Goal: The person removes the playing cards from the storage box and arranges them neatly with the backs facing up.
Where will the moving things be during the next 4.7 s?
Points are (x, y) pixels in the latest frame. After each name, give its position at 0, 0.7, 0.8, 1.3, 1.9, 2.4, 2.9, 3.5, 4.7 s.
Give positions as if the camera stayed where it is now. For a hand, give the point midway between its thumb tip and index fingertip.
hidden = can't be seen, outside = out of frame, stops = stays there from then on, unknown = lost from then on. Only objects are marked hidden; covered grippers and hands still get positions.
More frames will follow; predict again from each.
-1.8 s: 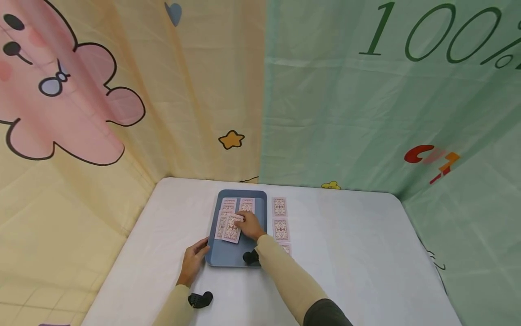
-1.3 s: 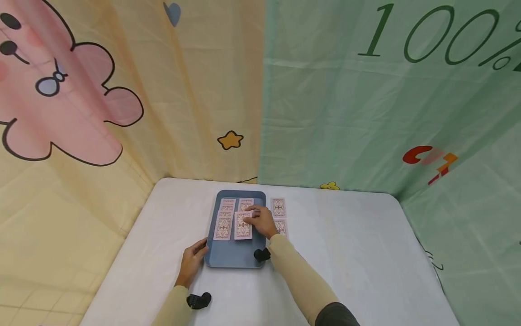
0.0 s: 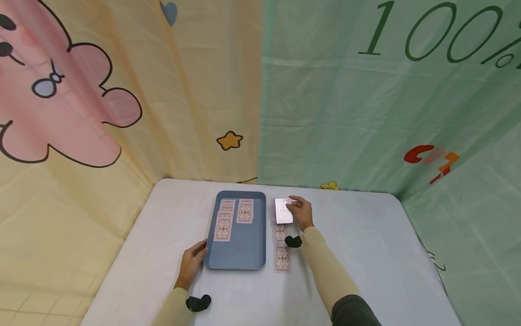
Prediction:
pink-backed playing card: (284, 211) (296, 207) stops
right hand: (286, 201) (299, 200) (300, 200) (299, 200) (302, 204) (288, 202) (263, 204) (236, 212) (223, 224)

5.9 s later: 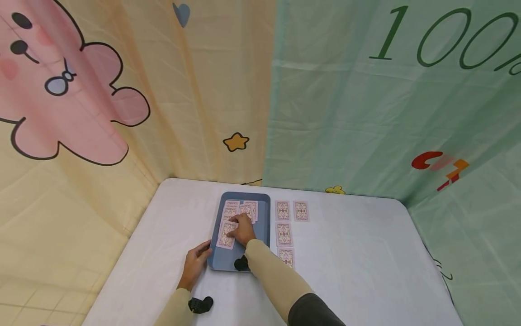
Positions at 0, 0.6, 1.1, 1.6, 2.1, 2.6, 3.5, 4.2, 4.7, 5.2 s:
pink-backed playing card: (227, 235) (232, 233) (240, 231) (250, 230) (265, 228) (281, 225) (302, 232) stops
right hand: (225, 229) (231, 224) (239, 221) (249, 219) (266, 217) (283, 214) (304, 223) stops

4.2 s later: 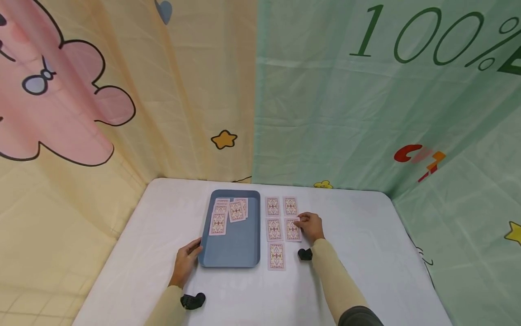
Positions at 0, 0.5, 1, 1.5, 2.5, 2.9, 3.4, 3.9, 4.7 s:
right hand: (295, 222) (296, 222) (294, 220) (273, 216) (229, 215) (220, 217) (215, 221) stops

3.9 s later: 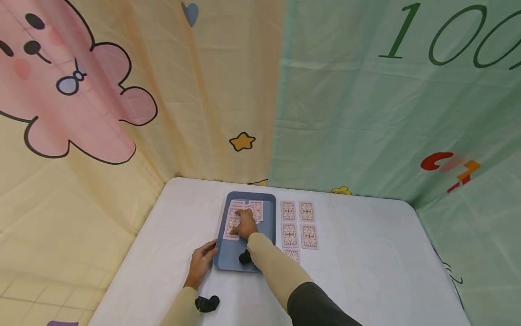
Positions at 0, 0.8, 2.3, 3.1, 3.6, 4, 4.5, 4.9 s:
pink-backed playing card: (233, 228) (233, 230) (257, 233) (275, 233) (289, 235) (296, 242) (308, 252) (313, 261)
right hand: (230, 224) (229, 224) (254, 220) (272, 222) (287, 224) (296, 232) (308, 242) (313, 251)

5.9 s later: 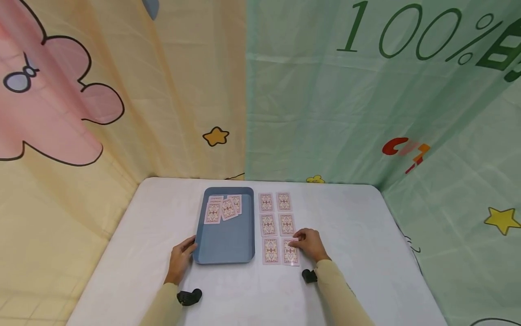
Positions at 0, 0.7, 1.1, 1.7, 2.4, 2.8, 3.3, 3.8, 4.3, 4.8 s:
right hand: (290, 243) (289, 240) (273, 229) (241, 213) (221, 204) (214, 207) (213, 209) (213, 211) (211, 213) (211, 208)

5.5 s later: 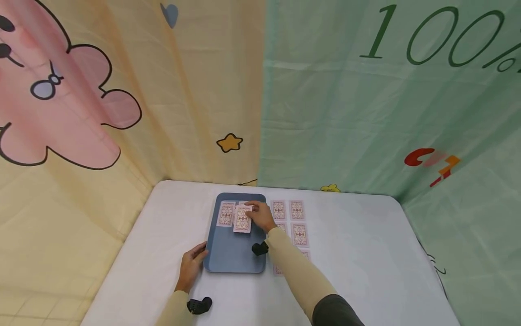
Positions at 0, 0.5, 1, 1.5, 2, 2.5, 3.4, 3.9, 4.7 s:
pink-backed playing card: (243, 219) (254, 219) (267, 218) (282, 213) (301, 211) (315, 211) (315, 211) (315, 211) hidden
right hand: (242, 209) (254, 209) (267, 208) (283, 203) (303, 200) (318, 202) (317, 203) (319, 204) (292, 204)

